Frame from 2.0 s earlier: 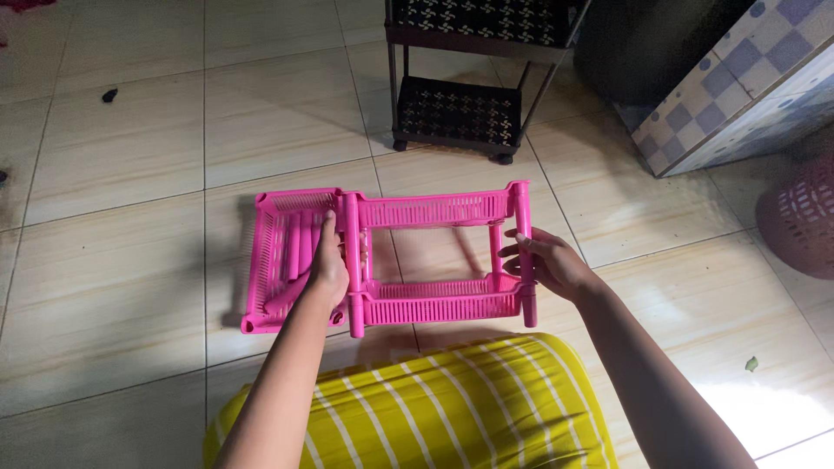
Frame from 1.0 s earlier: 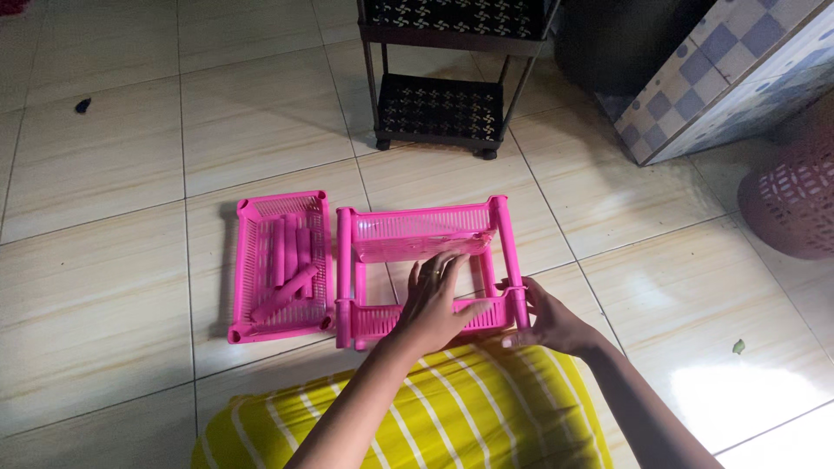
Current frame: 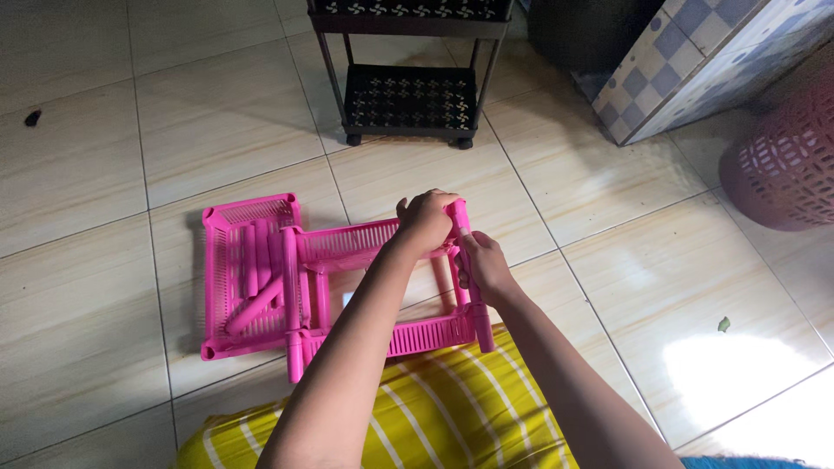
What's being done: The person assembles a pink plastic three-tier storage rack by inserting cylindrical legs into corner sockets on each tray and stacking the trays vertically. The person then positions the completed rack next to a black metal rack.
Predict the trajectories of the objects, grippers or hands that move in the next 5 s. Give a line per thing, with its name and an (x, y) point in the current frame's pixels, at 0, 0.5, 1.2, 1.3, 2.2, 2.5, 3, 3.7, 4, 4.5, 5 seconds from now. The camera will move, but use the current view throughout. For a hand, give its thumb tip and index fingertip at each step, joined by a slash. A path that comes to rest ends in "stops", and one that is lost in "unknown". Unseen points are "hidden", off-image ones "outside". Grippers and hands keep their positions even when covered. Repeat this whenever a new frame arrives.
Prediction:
pink two-tier plastic rack: (384, 287) (386, 290) (383, 236) (379, 234) (402, 239) (374, 262) (350, 277) (349, 256) (360, 213) (435, 220) (434, 209)
left hand: (445, 222)/(462, 202) (450, 225)/(463, 206) (444, 152)/(450, 132) (445, 151)/(443, 134) (319, 185)/(327, 178) (298, 187)/(310, 184) (400, 186)/(402, 172) (392, 159)/(402, 146) (322, 120)/(305, 136) (345, 219)/(351, 210) (343, 213)/(342, 191)
right hand: (463, 232)/(458, 247) (464, 230)/(459, 247) (451, 176)/(450, 193) (444, 179)/(446, 192) (419, 210)/(437, 175) (429, 227)/(427, 228) (406, 254)/(402, 245) (413, 185)/(402, 214) (323, 196)/(345, 192) (389, 195)/(402, 180) (457, 103)/(461, 147)

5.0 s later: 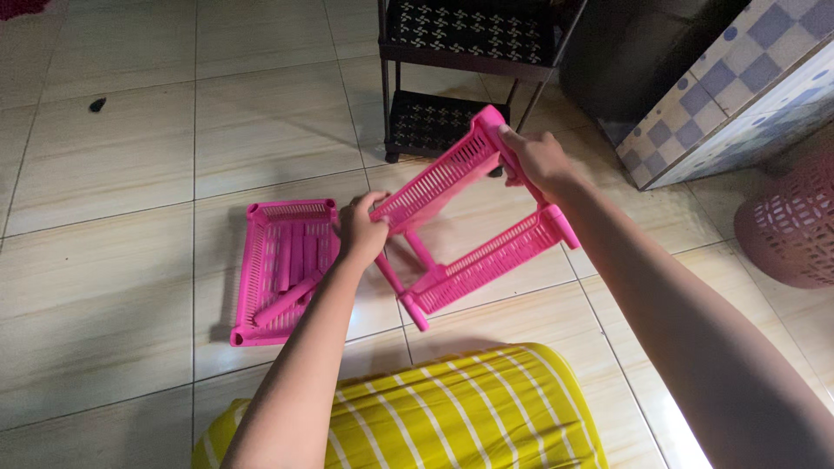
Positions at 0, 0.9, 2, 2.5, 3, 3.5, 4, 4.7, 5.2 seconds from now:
pink two-tier plastic rack: (469, 219) (472, 197) (447, 177) (423, 176) (428, 186) (465, 199) (462, 217) (469, 237) (462, 244)
pink plastic tube leg: (288, 298) (288, 298) (288, 298) (288, 298) (288, 298) (288, 298) (273, 313) (298, 261) (388, 238)
left hand: (383, 216)/(384, 196) (396, 148)/(393, 165) (407, 194)/(393, 182) (416, 174)/(401, 172) (411, 163)/(403, 168) (424, 261)/(432, 246) (309, 270)/(302, 258) (302, 278)/(287, 276) (400, 239)/(382, 219)
right hand: (502, 126)/(502, 164) (406, 180)/(417, 214) (445, 182)/(486, 150) (430, 216)/(444, 214) (424, 205)/(433, 216) (418, 277)/(421, 277) (394, 286)/(401, 284) (397, 316)/(409, 321) (389, 256)/(388, 223)

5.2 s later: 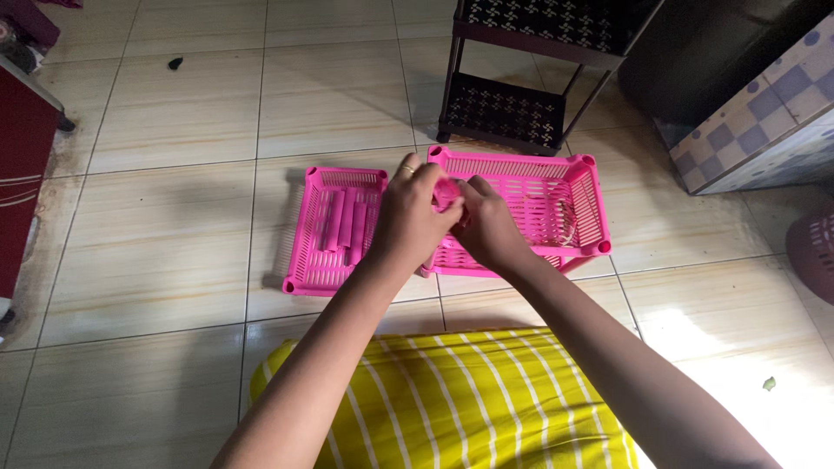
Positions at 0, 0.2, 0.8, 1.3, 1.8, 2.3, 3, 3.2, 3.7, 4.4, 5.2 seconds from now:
pink two-tier plastic rack: (516, 212) (516, 212) (513, 202) (507, 195) stops
pink plastic tube leg: (446, 198) (470, 184) (440, 190) (437, 192) (437, 187) (437, 194) (440, 195) (440, 194) stops
left hand: (456, 200)/(442, 179) (453, 212)/(432, 160) (440, 227)/(431, 208) (438, 219)/(428, 207) (445, 213)/(439, 193) (449, 226)/(424, 194) (440, 222)/(428, 208) (441, 224)/(430, 212) (438, 223)/(429, 211) (447, 150)/(453, 189) (441, 153)/(446, 186)
right hand: (441, 217)/(445, 185) (453, 207)/(456, 199) (436, 203)/(437, 198) (433, 203)/(437, 198) (429, 195)/(439, 194) (440, 151)/(421, 176) (442, 156)/(425, 189) (445, 160)/(426, 193) (439, 161)/(419, 192) (473, 226)/(470, 224) (469, 222)/(470, 219)

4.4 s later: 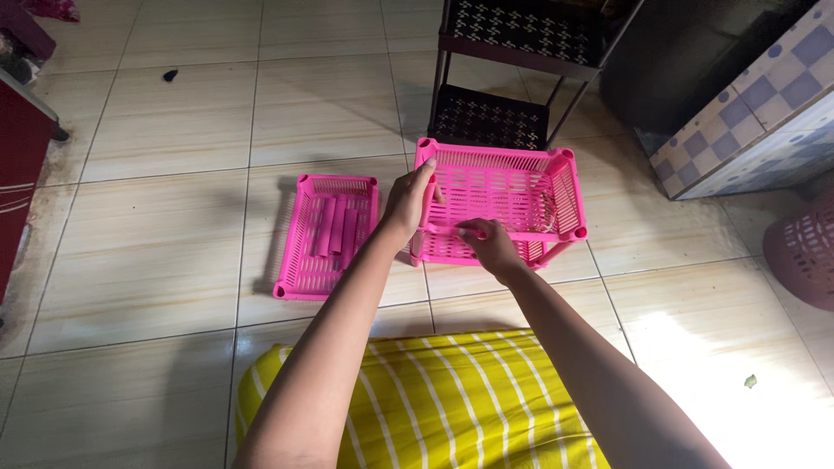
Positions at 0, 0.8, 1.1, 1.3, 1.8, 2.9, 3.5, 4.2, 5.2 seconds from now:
left hand: (432, 159)/(440, 196) (426, 161)/(432, 193) (425, 156)/(433, 187) (429, 152)/(434, 170) (446, 132)/(429, 147) (373, 181)/(378, 196) (428, 190)/(399, 168) (400, 200)/(379, 178) (327, 260)/(313, 252)

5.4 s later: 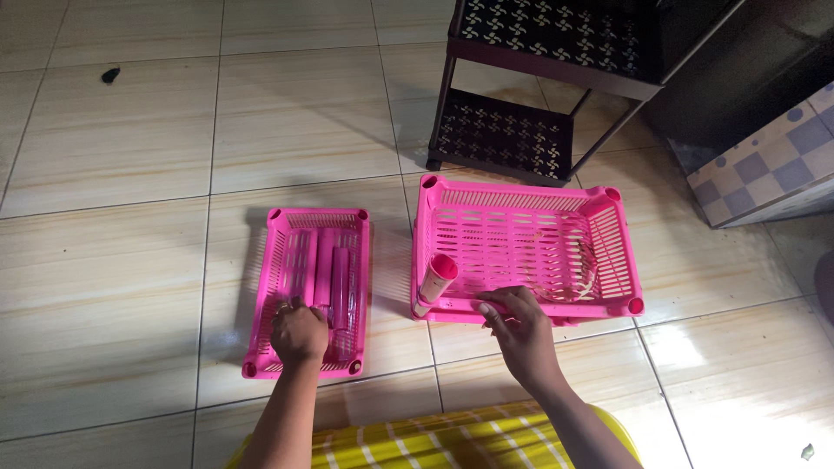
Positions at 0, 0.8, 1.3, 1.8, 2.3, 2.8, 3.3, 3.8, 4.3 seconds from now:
pink two-tier plastic rack: (524, 250) (559, 283) (525, 259) (516, 252) (496, 241) (473, 229) stops
pink plastic tube leg: (309, 271) (651, 257) (735, 275) (675, 274) (672, 264) (616, 289) (584, 266) (587, 248) (604, 249)
left hand: (315, 310)/(299, 310) (540, 321)/(536, 294) (592, 319)/(600, 277) (613, 300)/(611, 281) (582, 294)/(587, 283) (548, 285)/(549, 274) (548, 285)/(553, 277) (547, 281)/(551, 272) (645, 214)/(645, 238)
right hand: (479, 307)/(477, 296) (596, 317)/(598, 262) (682, 281)/(703, 267) (646, 288)/(667, 271) (673, 298)/(694, 255) (636, 300)/(619, 282) (597, 260)/(600, 264) (586, 222)/(596, 260) (583, 253)/(542, 255)

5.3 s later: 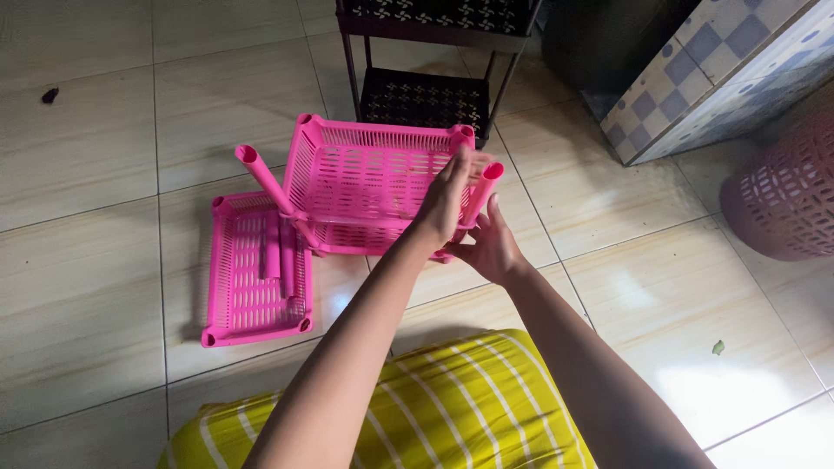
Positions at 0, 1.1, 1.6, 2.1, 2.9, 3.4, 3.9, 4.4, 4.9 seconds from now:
pink two-tier plastic rack: (384, 186) (386, 184) (392, 190) (383, 195) (383, 195) (383, 195) (383, 195) (390, 191) (408, 196)
pink plastic tube leg: (481, 194) (487, 193) (487, 196) (473, 207) (473, 207) (473, 207) (473, 207) (492, 189) (444, 249)
pink plastic tube leg: (287, 262) (287, 262) (287, 262) (287, 262) (305, 272) (296, 271) (344, 239) (551, 85) (561, 132)
left hand: (455, 154)/(486, 164) (468, 227)/(461, 219) (465, 236)/(454, 215) (295, 285)/(285, 285) (315, 298)/(298, 293) (323, 297)/(317, 308) (349, 268)/(324, 253) (503, 202)/(484, 146) (446, 257)/(459, 241)
right hand: (495, 194)/(451, 202) (470, 199)/(481, 195) (468, 205)/(482, 189) (397, 307)/(406, 292) (325, 298)/(321, 290) (324, 302)/(323, 289) (321, 262)/(326, 228) (520, 97)/(519, 87) (533, 136)/(538, 128)

